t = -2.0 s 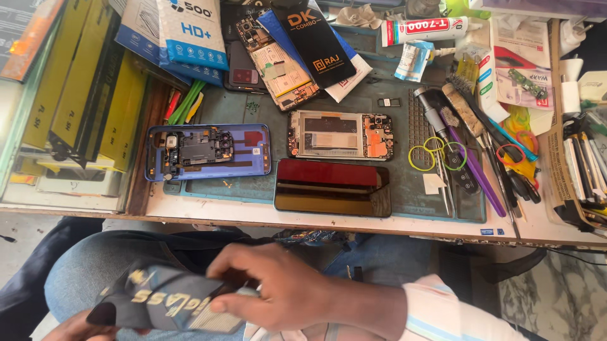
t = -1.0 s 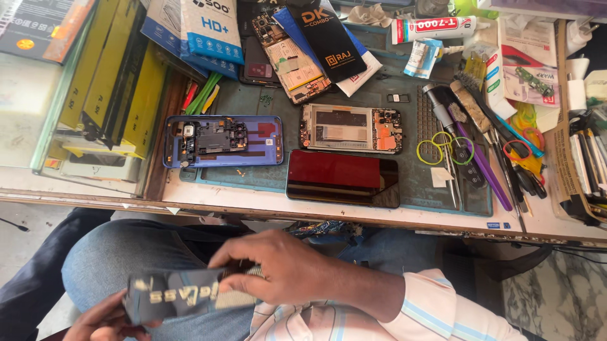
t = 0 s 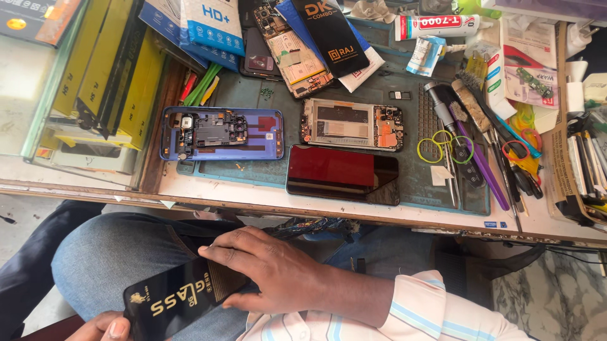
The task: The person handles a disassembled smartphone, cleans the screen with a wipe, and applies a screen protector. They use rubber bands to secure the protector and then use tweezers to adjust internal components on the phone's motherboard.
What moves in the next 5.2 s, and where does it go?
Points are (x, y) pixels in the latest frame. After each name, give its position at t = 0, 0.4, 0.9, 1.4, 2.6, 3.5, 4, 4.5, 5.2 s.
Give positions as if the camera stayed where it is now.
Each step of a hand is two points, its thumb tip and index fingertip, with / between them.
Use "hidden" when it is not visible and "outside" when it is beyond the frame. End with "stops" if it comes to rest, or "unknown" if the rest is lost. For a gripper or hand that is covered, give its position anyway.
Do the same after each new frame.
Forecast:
clear glass screen protector: (185, 296) (176, 306) (153, 305) (347, 184) (330, 181) stops
black and gold GLASS backing sheet: (183, 296) (174, 307) (148, 307) hidden hidden hidden hidden hidden hidden
left hand: (117, 311)/(129, 317) (102, 307)/(114, 309) (76, 309)/(88, 306) (130, 277)/(143, 274) (268, 191)/(271, 172) stops
right hand: (228, 310)/(202, 250) outside/(197, 273) outside/(203, 271) (365, 230)/(366, 156) (366, 217)/(358, 163) (366, 216)/(356, 161) (364, 215)/(353, 159) (364, 217)/(354, 161) (362, 214)/(350, 158)

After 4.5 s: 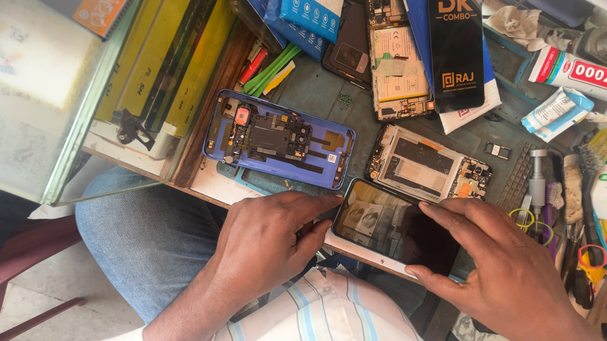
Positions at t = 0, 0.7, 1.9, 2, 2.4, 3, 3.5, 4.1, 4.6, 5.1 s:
clear glass screen protector: (398, 231) (397, 231) (400, 229) (401, 230) (401, 230) (406, 229) (402, 225) (400, 221) stops
left hand: (325, 225)/(335, 202) (327, 225)/(335, 199) (337, 240)/(362, 167) (336, 240)/(365, 170) (341, 240)/(365, 174) (347, 236)/(367, 175) (351, 231)/(364, 173) (348, 229)/(354, 175) (349, 228)/(355, 176) (351, 230)/(364, 167)
right hand: (417, 273)/(432, 204) (418, 273)/(430, 203) (421, 274)/(433, 206) (420, 274)/(434, 206) (421, 275)/(436, 206) (441, 276)/(469, 210) (456, 276)/(489, 214) (464, 273)/(496, 214) (466, 273)/(501, 218) (473, 281)/(512, 216)

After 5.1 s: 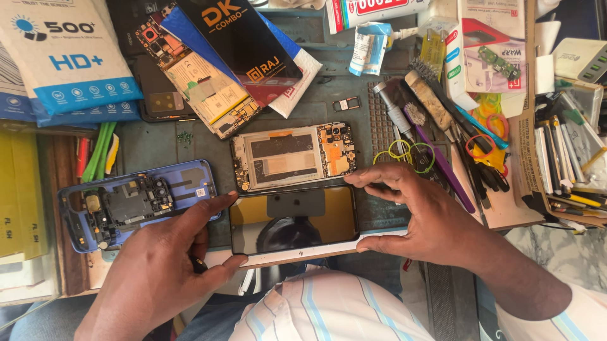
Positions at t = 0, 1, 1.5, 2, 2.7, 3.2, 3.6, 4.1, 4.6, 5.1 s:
left hand: (241, 262)/(230, 196) (238, 279)/(224, 190) (240, 279)/(225, 188) (238, 274)/(224, 187) (241, 272)/(226, 189) (239, 271)/(228, 187) (242, 274)/(231, 187) (240, 275)/(226, 189) stops
right hand: (362, 248)/(361, 176) (344, 257)/(341, 198) (282, 291)/(268, 235) (303, 285)/(303, 231) (354, 270)/(356, 220) (354, 265)/(354, 217) (353, 254)/(353, 207) (356, 251)/(347, 202) (352, 237)/(344, 201) (336, 243)/(349, 199)

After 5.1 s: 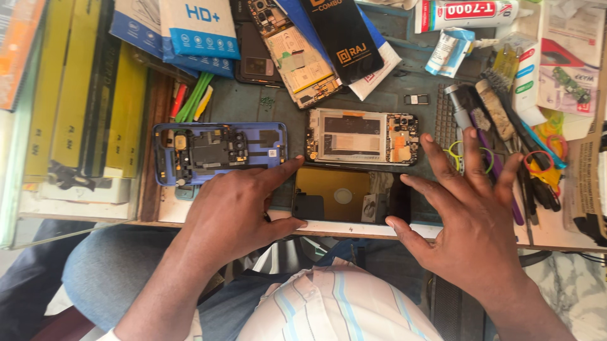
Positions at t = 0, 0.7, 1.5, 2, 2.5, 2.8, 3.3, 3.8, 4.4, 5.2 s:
light blue smartphone: (352, 196) (366, 205) (453, 194) (465, 218) (359, 216) (361, 228) (349, 215) (342, 202) (357, 220) (365, 219)
clear glass screen protector: (352, 196) (366, 206) hidden hidden hidden hidden hidden hidden hidden hidden
black and gold GLASS backing sheet: hidden hidden (307, 257) (366, 258) stops
left hand: (296, 229)/(298, 153) (311, 262)/(312, 175) (301, 120)/(296, 104) (329, 109)/(329, 100) (338, 287)/(354, 143) (322, 259)/(342, 141) (339, 218)/(322, 132) (328, 198)/(317, 125) (327, 189)/(317, 132) (371, 248)/(354, 138)
right hand: (390, 223)/(408, 185) (371, 242)/(375, 173) (428, 249)/(460, 176) (471, 278)/(433, 190) (344, 275)/(375, 184) (354, 283)/(362, 193) (388, 310)/(362, 191) (375, 282)/(369, 190) (363, 258)/(383, 243) (372, 282)/(402, 183)

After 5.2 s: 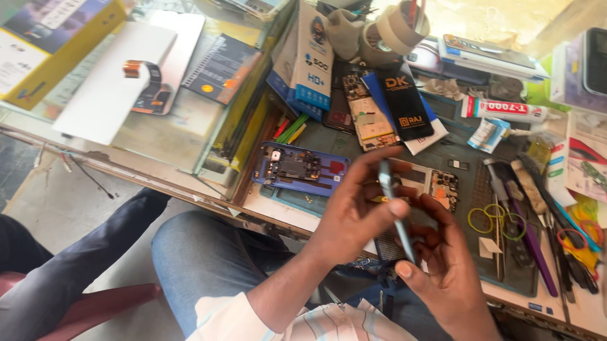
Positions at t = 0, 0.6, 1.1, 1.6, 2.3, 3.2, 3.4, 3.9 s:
light blue smartphone: (396, 213) (375, 205) (434, 229) (445, 231) (473, 248) (463, 235) (467, 232) (462, 228)
transparent phone case: (247, 7) (247, 7) (247, 7) (247, 7) outside outside outside outside
left hand: (402, 205)/(395, 148) (371, 217)/(375, 193) (407, 208)/(392, 144) outside outside outside outside outside
right hand: (399, 263)/(425, 198) (362, 261)/(416, 184) (421, 263)/(446, 195) (434, 269)/(472, 200) (456, 278)/(489, 220) (446, 266)/(481, 217) (444, 262)/(490, 219) (441, 261)/(510, 210)

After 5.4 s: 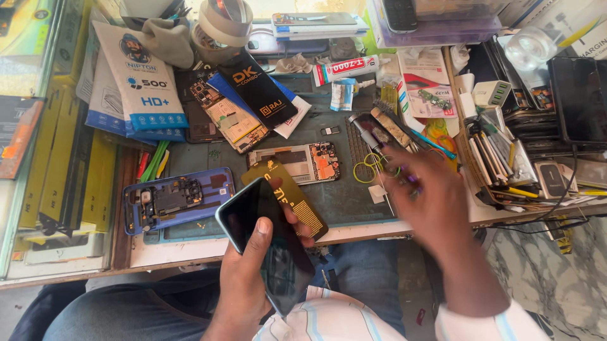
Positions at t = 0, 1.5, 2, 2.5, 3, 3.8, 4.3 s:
light blue smartphone: (267, 244) (303, 249) (274, 252) (294, 276) (280, 268) (307, 280) (295, 255)
green rubber band: (390, 169) hidden (310, 222) (304, 281) (308, 264) (308, 284) (303, 254)
left hand: (267, 227)/(276, 197) (320, 262)/(306, 221) (298, 273)/(284, 224) (291, 296)/(282, 235) (301, 290)/(293, 243) (301, 299)/(298, 244) (313, 279)/(305, 236)
right hand: (372, 192)/(382, 155) (327, 276)/(305, 235) (413, 170)/(383, 177) (301, 326)/(290, 285) (353, 272)/(365, 265) (354, 288)/(305, 229) (339, 258)/(334, 242)

